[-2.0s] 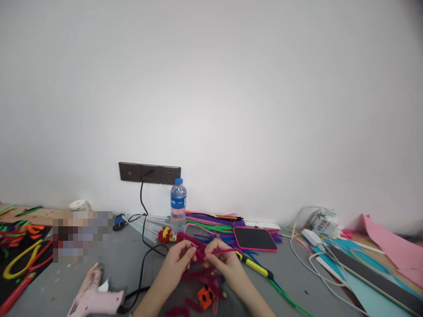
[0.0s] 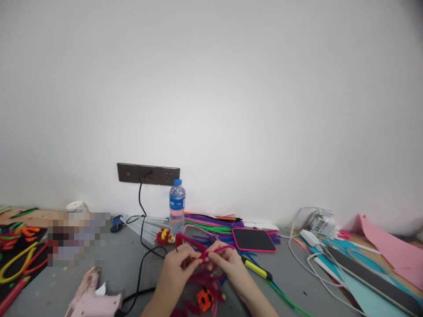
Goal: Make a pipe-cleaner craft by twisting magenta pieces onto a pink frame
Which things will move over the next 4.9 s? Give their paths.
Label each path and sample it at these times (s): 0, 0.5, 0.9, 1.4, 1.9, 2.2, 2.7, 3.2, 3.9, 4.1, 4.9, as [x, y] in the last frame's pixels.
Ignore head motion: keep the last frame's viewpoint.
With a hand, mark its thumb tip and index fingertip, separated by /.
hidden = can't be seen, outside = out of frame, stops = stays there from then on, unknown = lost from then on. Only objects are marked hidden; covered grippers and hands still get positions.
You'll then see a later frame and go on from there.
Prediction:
magenta pipe cleaner piece: [209, 253] [207, 253] [206, 252] [203, 258] [201, 255] [203, 256] [206, 277] [206, 268] [206, 263] stops
left hand: [200, 259]/[200, 263] [198, 259]/[199, 265] [203, 257]/[200, 259] [202, 251]/[196, 265] [198, 249]/[195, 261] [201, 253]/[197, 267] [211, 295]/[207, 299] [211, 280]/[204, 287] [210, 269]/[209, 284] [209, 267]/[210, 285] [211, 265]/[207, 272]
right hand: [208, 252]/[208, 255] [207, 251]/[207, 254] [209, 250]/[212, 254] [201, 259]/[206, 263] [205, 255]/[202, 256] [204, 253]/[205, 257] [208, 295]/[203, 272] [206, 271]/[208, 265] [204, 261]/[208, 261] [205, 258]/[209, 259] [207, 253]/[210, 254]

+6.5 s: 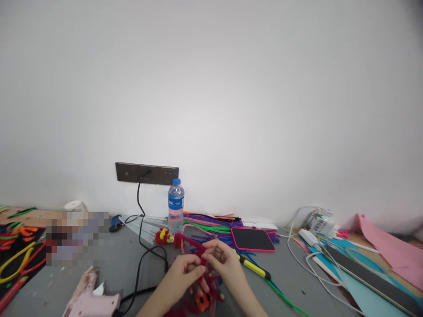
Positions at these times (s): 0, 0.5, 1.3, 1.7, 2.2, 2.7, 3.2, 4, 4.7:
magenta pipe cleaner piece: [204, 262] [203, 258] [204, 259] [205, 259] [203, 256] [204, 261] [203, 261] [202, 266] [203, 272]
left hand: [209, 264]/[205, 275] [206, 260]/[204, 264] [206, 260]/[200, 266] [207, 262]/[201, 263] [206, 259]/[202, 262] [209, 266]/[201, 271] [208, 265]/[200, 266] [210, 272]/[199, 277] [211, 278]/[202, 283]
right hand: [203, 254]/[204, 249] [205, 251]/[208, 253] [208, 250]/[209, 253] [207, 249]/[209, 253] [206, 250]/[209, 254] [203, 252]/[207, 257] [204, 251]/[207, 258] [204, 261]/[204, 268] [206, 279]/[205, 270]

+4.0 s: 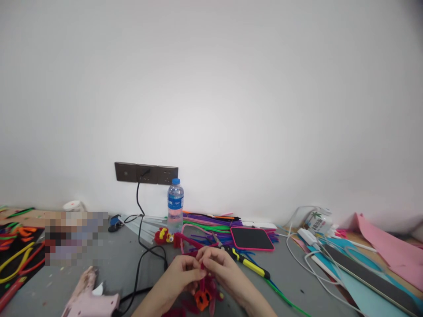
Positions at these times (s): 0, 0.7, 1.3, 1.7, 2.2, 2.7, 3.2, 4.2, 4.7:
magenta pipe cleaner piece: [202, 266] [202, 271] [203, 270] [202, 270] [202, 257] [201, 255] [201, 258] [200, 254] [200, 270]
left hand: [209, 272]/[199, 276] [211, 277]/[201, 283] [211, 278]/[198, 278] [212, 278]/[200, 278] [200, 254]/[194, 256] [200, 252]/[196, 256] [202, 255]/[199, 259] [198, 255]/[197, 260] [191, 247]/[188, 252]
right hand: [204, 261]/[204, 268] [206, 278]/[205, 270] [204, 274]/[204, 270] [202, 271]/[202, 271] [205, 250]/[206, 257] [205, 249]/[206, 253] [203, 257]/[205, 259] [205, 256]/[202, 256] [203, 271]/[201, 270]

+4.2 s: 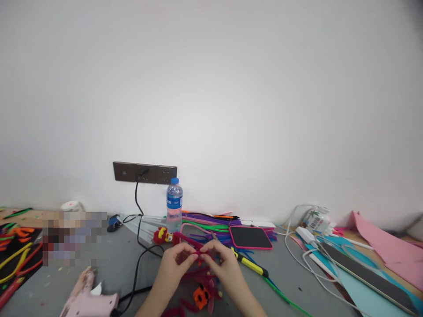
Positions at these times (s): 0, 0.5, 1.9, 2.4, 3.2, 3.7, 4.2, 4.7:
magenta pipe cleaner piece: [199, 253] [199, 269] [202, 277] [205, 282] stops
magenta pipe cleaner piece: hidden hidden [195, 245] [203, 235] [200, 248] [200, 252] [199, 253] [198, 256]
left hand: [197, 254]/[196, 258] [189, 246]/[187, 251] [189, 245]/[187, 256] [187, 243]/[188, 241] [194, 249]/[194, 246] [196, 251]/[197, 251] [195, 250]/[196, 250] [196, 248]/[197, 255]
right hand: [203, 255]/[201, 255] [202, 270]/[199, 269] [205, 279]/[196, 280] [213, 242]/[210, 241] [209, 247]/[209, 258] [207, 251]/[210, 261] [205, 252]/[209, 262] [202, 259]/[204, 263]

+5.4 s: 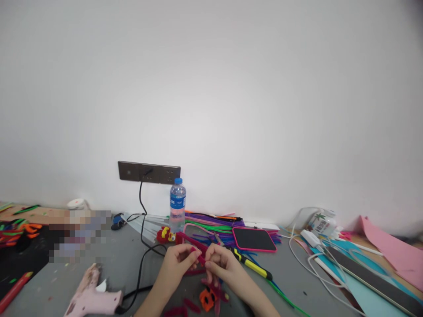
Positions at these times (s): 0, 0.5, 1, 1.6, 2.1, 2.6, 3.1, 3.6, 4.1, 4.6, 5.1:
magenta pipe cleaner piece: [202, 259] [201, 260] [201, 261] [201, 262] [200, 261] [199, 259] [203, 251] [202, 249] [203, 251] [209, 249] [209, 253]
left hand: [202, 251]/[202, 260] [202, 252]/[202, 261] [203, 251]/[200, 264] [202, 251]/[200, 264] [203, 252]/[199, 264] [200, 249]/[198, 257] [201, 249]/[195, 272] [203, 253]/[199, 260] [203, 253]/[200, 261] [203, 251]/[200, 260] [211, 268]/[211, 280]
right hand: [204, 261]/[208, 264] [204, 263]/[208, 264] [201, 270]/[207, 271] [202, 268]/[205, 271] [201, 267]/[203, 275] [201, 267]/[205, 268] [208, 254]/[209, 257] [206, 255]/[204, 262] [203, 259]/[205, 266] [215, 246]/[214, 249] [207, 250]/[205, 259]

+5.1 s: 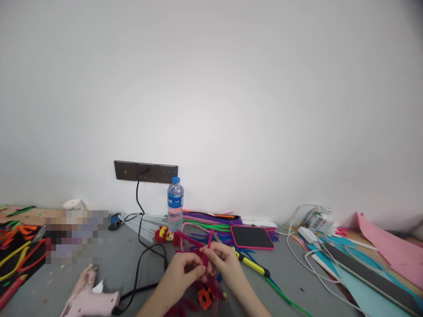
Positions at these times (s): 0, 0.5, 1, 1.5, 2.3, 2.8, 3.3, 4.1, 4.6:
left hand: [208, 267]/[208, 278] [203, 258]/[201, 254] [198, 257]/[200, 258] [200, 258]/[199, 261] [196, 255]/[197, 269] [200, 253]/[200, 253] [199, 251]/[197, 250] [199, 251]/[192, 256] [207, 260]/[203, 265]
right hand: [204, 248]/[203, 257] [208, 245]/[211, 250] [208, 245]/[211, 251] [208, 246]/[211, 252] [206, 248]/[211, 254] [206, 249]/[209, 256] [201, 254]/[203, 256] [208, 247]/[207, 251] [209, 246]/[211, 254]

